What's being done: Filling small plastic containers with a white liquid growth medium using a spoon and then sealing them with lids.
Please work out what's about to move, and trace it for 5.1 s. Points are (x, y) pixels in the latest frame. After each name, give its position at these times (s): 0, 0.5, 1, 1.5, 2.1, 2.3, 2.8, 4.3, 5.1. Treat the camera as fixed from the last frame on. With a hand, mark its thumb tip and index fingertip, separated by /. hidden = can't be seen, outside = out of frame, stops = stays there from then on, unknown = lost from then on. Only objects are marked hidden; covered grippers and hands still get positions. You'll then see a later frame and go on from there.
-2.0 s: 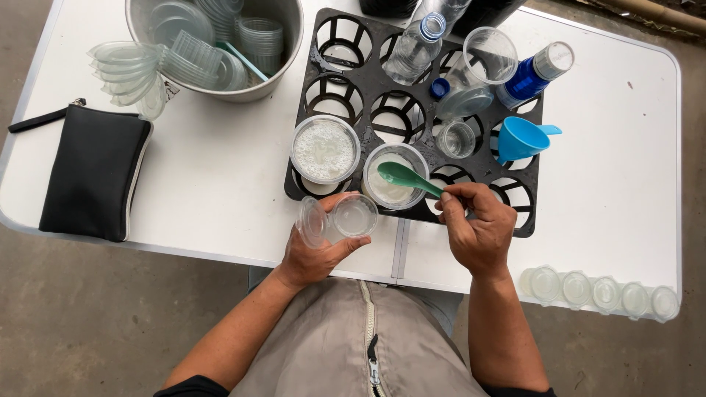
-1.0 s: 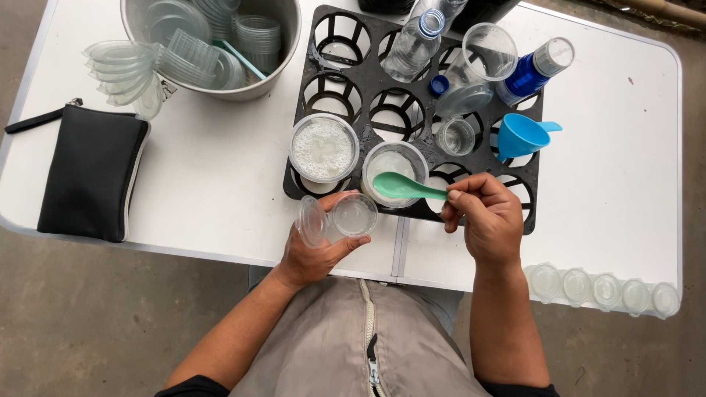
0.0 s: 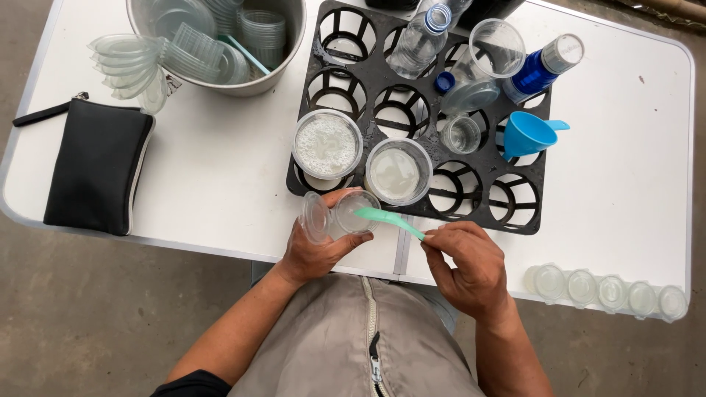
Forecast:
green plastic spoon: (393, 221) (394, 220) (389, 218) (394, 216) (391, 216) (394, 212) (377, 216) (411, 255) (418, 265)
small clear plastic cup with hinged lid: (356, 214) (356, 214) (357, 213) (356, 213) (357, 213) (357, 214) (358, 214) (390, 243) (394, 250)
left hand: (375, 233)/(354, 190) (375, 233)/(354, 190) (375, 233)/(354, 190) (374, 233)/(353, 190) (375, 233)/(354, 190) (376, 234)/(355, 191) (377, 233)/(357, 190) (396, 272)/(386, 220) (402, 277)/(392, 224)
right hand: (425, 243)/(422, 239) (425, 243)/(426, 238) (420, 240)/(421, 237) (426, 244)/(429, 239) (423, 242)/(423, 237) (426, 244)/(428, 235) (400, 234)/(401, 239) (418, 269)/(420, 259) (425, 277)/(425, 269)

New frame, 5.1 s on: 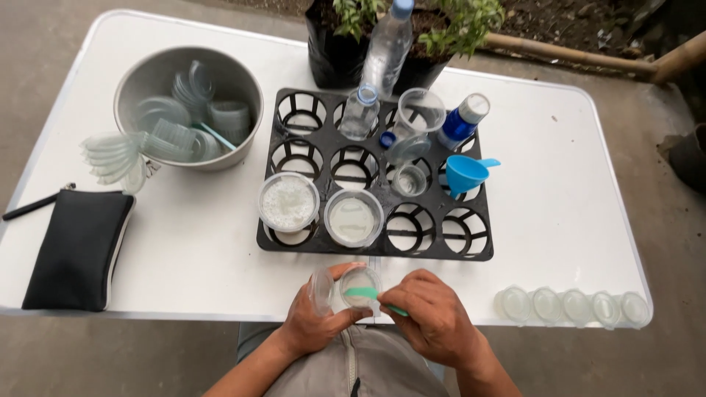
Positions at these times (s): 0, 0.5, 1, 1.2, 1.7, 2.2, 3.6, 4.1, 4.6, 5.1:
green plastic spoon: (375, 296) (381, 286) (389, 288) (380, 290) (387, 288) (391, 292) (387, 287) (390, 290) (384, 302) (388, 287)
right hand: (383, 305)/(381, 298) (387, 297)/(388, 288) (393, 297)/(394, 291) (387, 299)/(385, 291) (394, 298)/(392, 290) (396, 301)/(395, 296) (394, 297)/(393, 289) (395, 300)/(395, 293) (390, 308)/(388, 305) (395, 296)/(393, 292)

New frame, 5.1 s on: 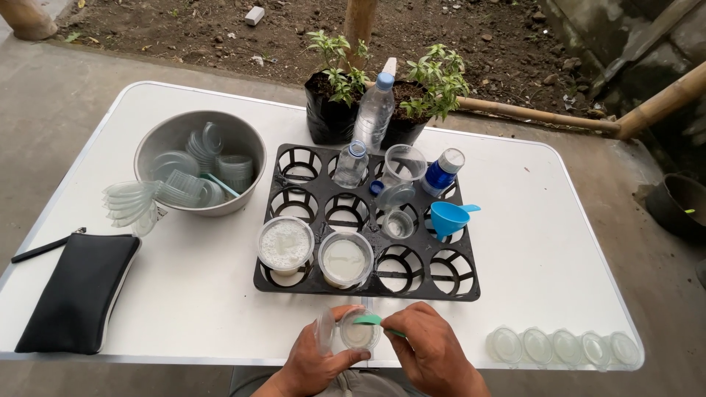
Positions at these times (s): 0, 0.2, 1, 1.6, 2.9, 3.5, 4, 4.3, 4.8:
green plastic spoon: (379, 322) (373, 328) (380, 320) (372, 323) (372, 321) (369, 332) (375, 331) (371, 322) (371, 333)
right hand: (386, 331)/(384, 326) (382, 337)/(377, 332) (386, 329)/(385, 326) (379, 333)/(377, 328) (379, 331)/(376, 326) (377, 338)/(374, 336) (383, 337)/(380, 336) (378, 331)/(375, 328) (379, 340)/(376, 338)

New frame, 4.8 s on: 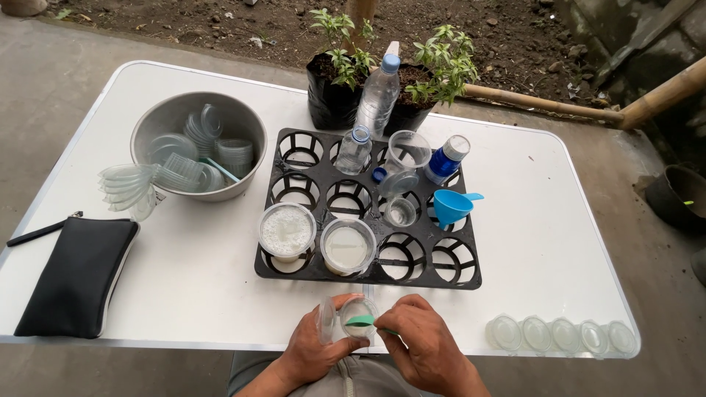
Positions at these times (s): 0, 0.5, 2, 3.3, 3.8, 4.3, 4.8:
green plastic spoon: (373, 322) (379, 318) (371, 318) (390, 318) (420, 264) (403, 268) (402, 266)
right hand: (382, 329)/(378, 327) (388, 327)/(384, 327) (379, 327)/(375, 326) (407, 331)/(406, 328) (429, 273)/(430, 268) (418, 273)/(422, 267) (375, 322)/(374, 294)

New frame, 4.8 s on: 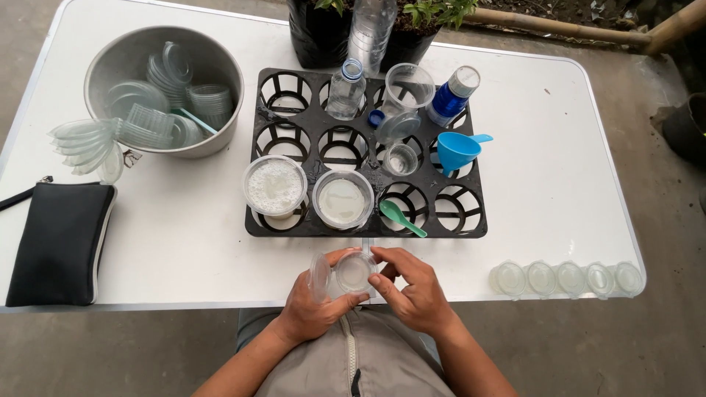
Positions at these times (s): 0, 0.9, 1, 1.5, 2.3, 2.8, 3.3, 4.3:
small clear plastic cup with hinged lid: (354, 272) (360, 267) (358, 267) (355, 271) (353, 272) (355, 276) (355, 272) (374, 267)
left hand: (366, 297)/(353, 250) (328, 279)/(336, 242) (323, 266)/(330, 245) (340, 269)/(339, 258) (340, 268)/(343, 263) (343, 265)/(343, 271) (343, 266)/(345, 261) (356, 267)/(365, 252)
right hand: (372, 278)/(371, 250) (373, 259)/(362, 251) (374, 259)/(364, 249) (374, 260)/(365, 256) (367, 267)/(367, 264) (367, 269)/(368, 269) (367, 265)/(368, 265) (393, 265)/(389, 257)

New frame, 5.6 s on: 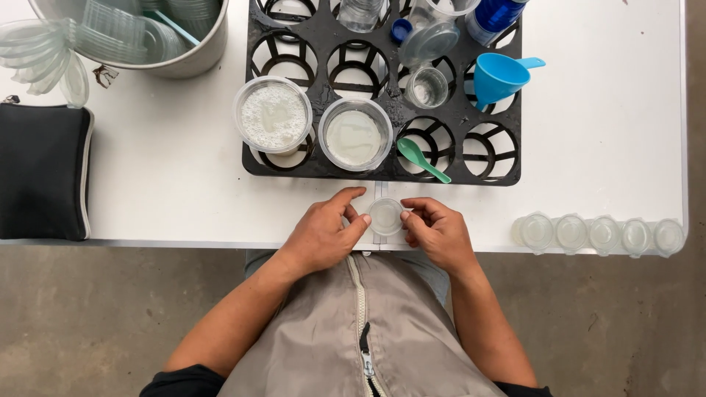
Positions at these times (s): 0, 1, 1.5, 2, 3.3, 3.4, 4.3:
left hand: (363, 217)/(365, 193) (365, 219)/(374, 199) (367, 218)/(374, 194) (379, 230)/(383, 195) (370, 229)/(377, 192) (368, 228)/(378, 193) (362, 217)/(378, 200)
right hand: (404, 215)/(402, 205) (404, 215)/(402, 204) (405, 207)/(404, 195) (389, 223)/(380, 203) (388, 235)/(377, 228) (387, 236)/(373, 223) (397, 243)/(394, 235)

